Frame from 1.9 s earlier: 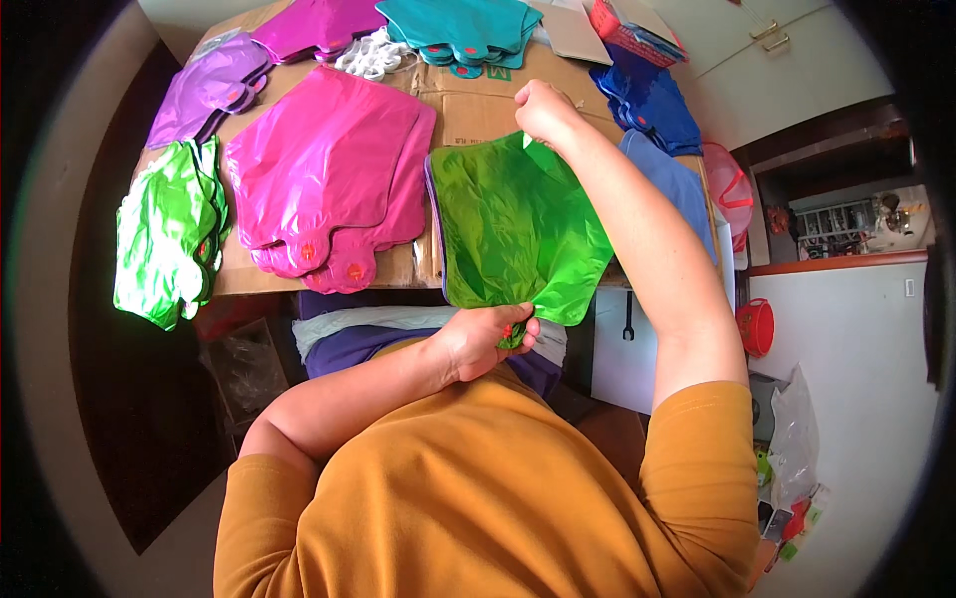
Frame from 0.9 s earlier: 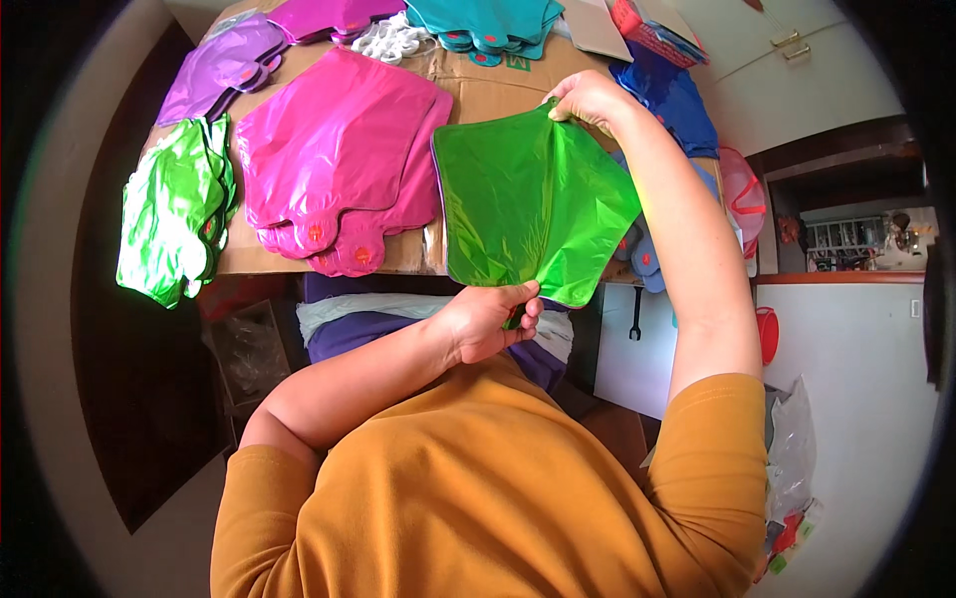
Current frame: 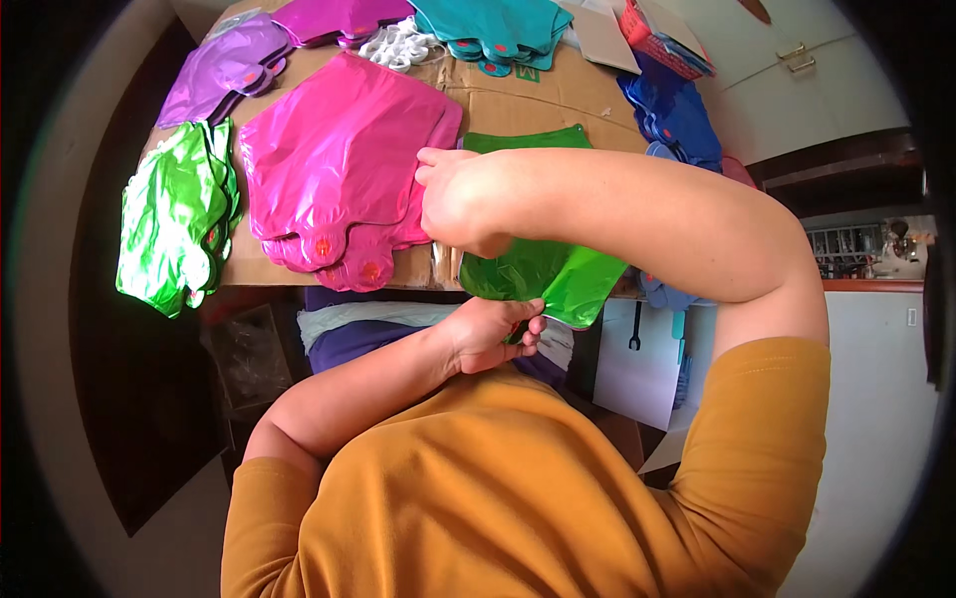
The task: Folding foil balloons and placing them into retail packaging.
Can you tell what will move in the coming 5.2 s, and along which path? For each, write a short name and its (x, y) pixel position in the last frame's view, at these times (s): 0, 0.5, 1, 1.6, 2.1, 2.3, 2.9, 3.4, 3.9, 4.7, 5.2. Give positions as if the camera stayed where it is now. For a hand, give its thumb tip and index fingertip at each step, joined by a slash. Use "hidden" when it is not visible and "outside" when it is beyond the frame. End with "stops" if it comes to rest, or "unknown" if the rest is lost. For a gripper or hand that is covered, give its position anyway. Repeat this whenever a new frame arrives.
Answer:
stack of green and pink foil balloons: (538, 251) (535, 230) (541, 229) (551, 227) (561, 228) (561, 229) (537, 225) (546, 229) stops
left hand: (540, 303)/(539, 309) (542, 294)/(537, 305) (539, 295)/(535, 307) (540, 292)/(535, 306) (539, 294)/(533, 305) (541, 294)/(533, 307) (527, 291)/(524, 305) (528, 290)/(526, 303) (530, 294)/(527, 304) (491, 212)/(505, 193) (483, 281)/(521, 174)
right hand: (489, 236)/(476, 226) (476, 192)/(478, 193) (499, 158)/(498, 156) (548, 191)/(537, 185) (561, 187)/(550, 181) (554, 171)/(543, 165) (490, 154)/(482, 151) (548, 193)/(544, 187) (549, 195)/(542, 187) (548, 196)/(538, 187) (550, 199)/(545, 191)

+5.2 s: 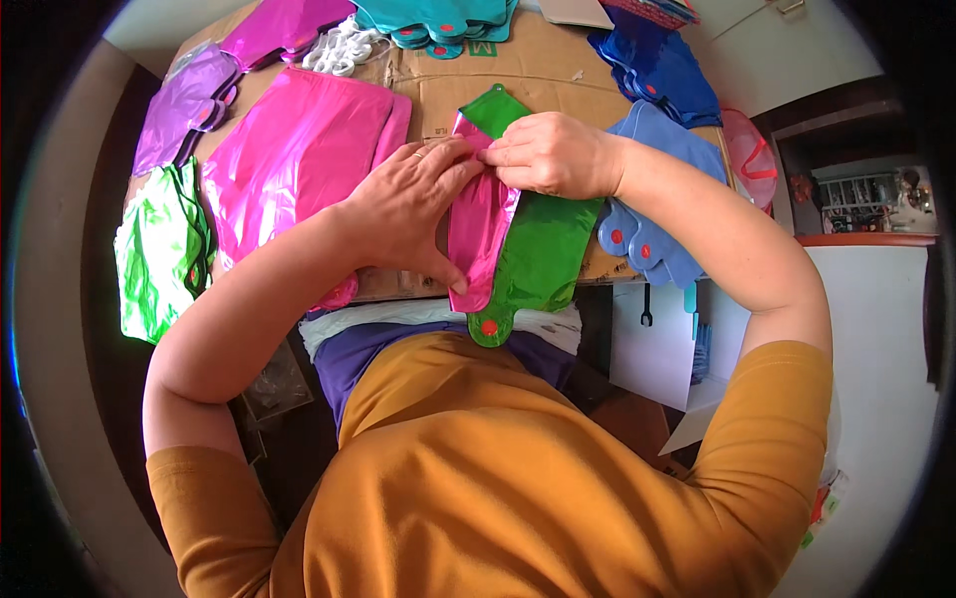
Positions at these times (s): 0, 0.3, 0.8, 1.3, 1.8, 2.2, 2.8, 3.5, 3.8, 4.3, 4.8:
stack of green and pink foil balloons: (517, 218) (517, 217) (519, 213) (522, 212) (522, 194) (521, 190) (501, 186) stops
right hand: (520, 180)/(514, 172) (520, 182)/(514, 173) (575, 188)/(591, 188) (555, 281)/(542, 288) (577, 192)/(563, 199) (563, 186)/(573, 148) (477, 233)/(493, 173) (456, 261)/(482, 190) (504, 173)/(500, 134) (509, 128)/(499, 102) (503, 126)/(513, 115)

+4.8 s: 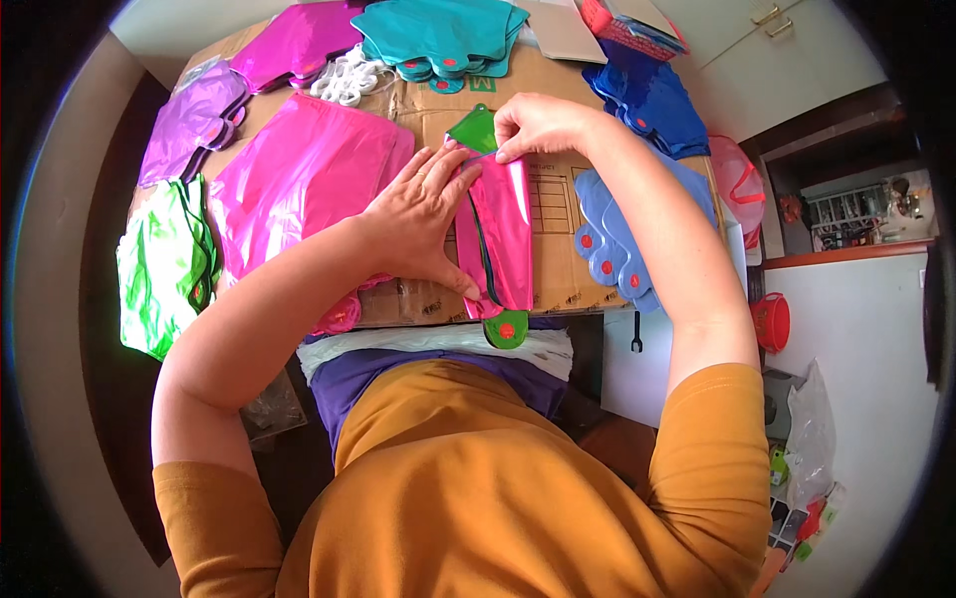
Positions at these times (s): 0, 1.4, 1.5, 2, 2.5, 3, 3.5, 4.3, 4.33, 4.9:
stack of green and pink foil balloons: (493, 223) (492, 223) (490, 224) (491, 225) (492, 223) (493, 223) (506, 222) (519, 222) stops
left hand: (472, 295)/(476, 161) (468, 289)/(478, 164) (468, 288)/(476, 164) (471, 288)/(478, 164) (468, 289)/(487, 170) (471, 290)/(486, 152) (471, 290)/(479, 141) (466, 287)/(488, 166) (467, 287)/(487, 166) unknown
right hand: (501, 161)/(510, 150) (474, 260)/(492, 188) (483, 247)/(494, 186) (482, 244)/(489, 181) (488, 291)/(491, 215) (496, 261)/(507, 193) (545, 206)/(567, 170) (558, 223)/(566, 211) (558, 224)/(570, 211) (561, 196)/(581, 195)

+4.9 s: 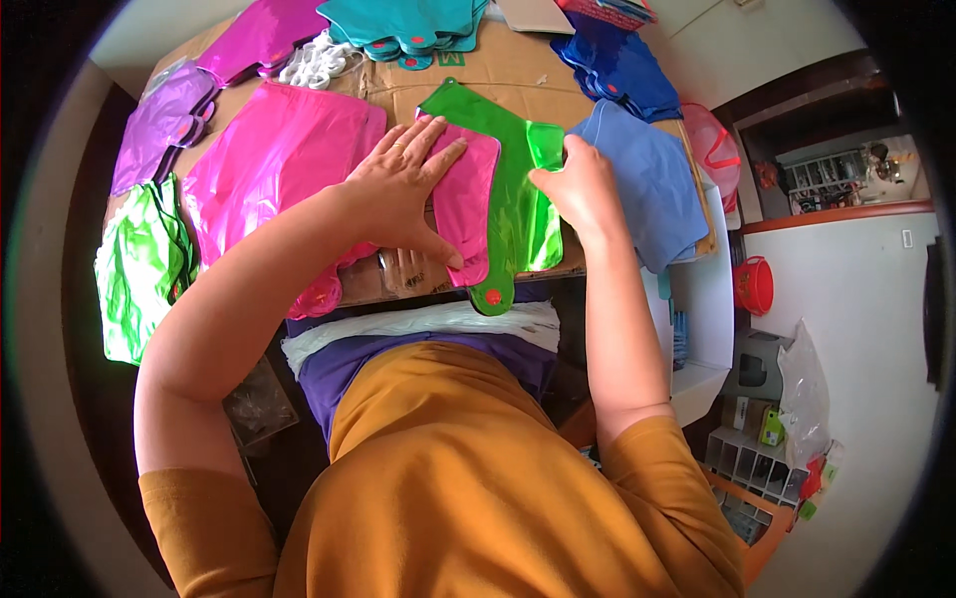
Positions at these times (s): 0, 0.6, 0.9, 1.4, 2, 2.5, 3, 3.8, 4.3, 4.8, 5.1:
stack of green and pink foil balloons: (496, 190) (493, 189) (495, 188) (472, 189) (471, 188) (469, 187) (469, 191) (476, 191) (494, 188) stops
right hand: (537, 162)/(556, 160) (534, 250)/(539, 202) (528, 205)/(546, 169) (444, 227)/(465, 166) (446, 231)/(456, 168) (446, 232)/(454, 167) (460, 182)/(471, 129) (500, 214)/(560, 136) (550, 197)/(605, 131) (501, 260)/(501, 224) (503, 263)/(501, 223)

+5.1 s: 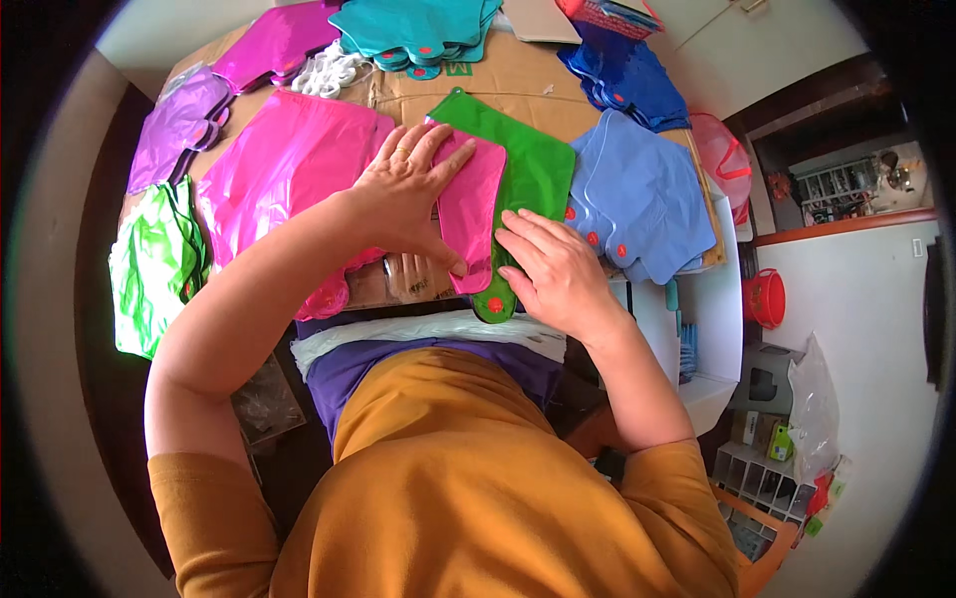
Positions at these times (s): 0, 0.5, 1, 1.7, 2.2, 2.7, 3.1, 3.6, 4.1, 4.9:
stack of green and pink foil balloons: (500, 197) (500, 196) (502, 197) (505, 204) (507, 201) (501, 201) (502, 203) (481, 200) stops
right hand: (507, 272)/(505, 232) (507, 272)/(505, 234) (505, 273)/(504, 235) (551, 273)/(555, 292) (557, 217)/(568, 222) (513, 185)/(531, 177) (541, 191)/(554, 175) (463, 250)/(478, 182) (467, 251)/(470, 196) (465, 209)/(475, 147)

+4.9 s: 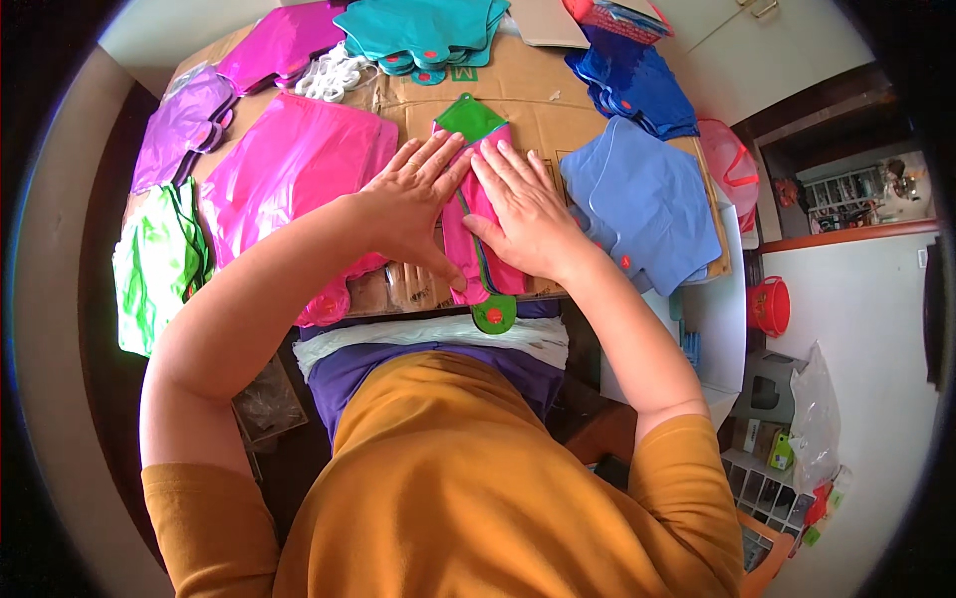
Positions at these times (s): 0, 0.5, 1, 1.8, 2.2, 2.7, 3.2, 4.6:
right hand: (468, 217)/(479, 154) (467, 220)/(482, 156) (480, 205)/(490, 143) (508, 224)/(506, 169) (475, 229)/(485, 165) (477, 230)/(486, 167) unknown

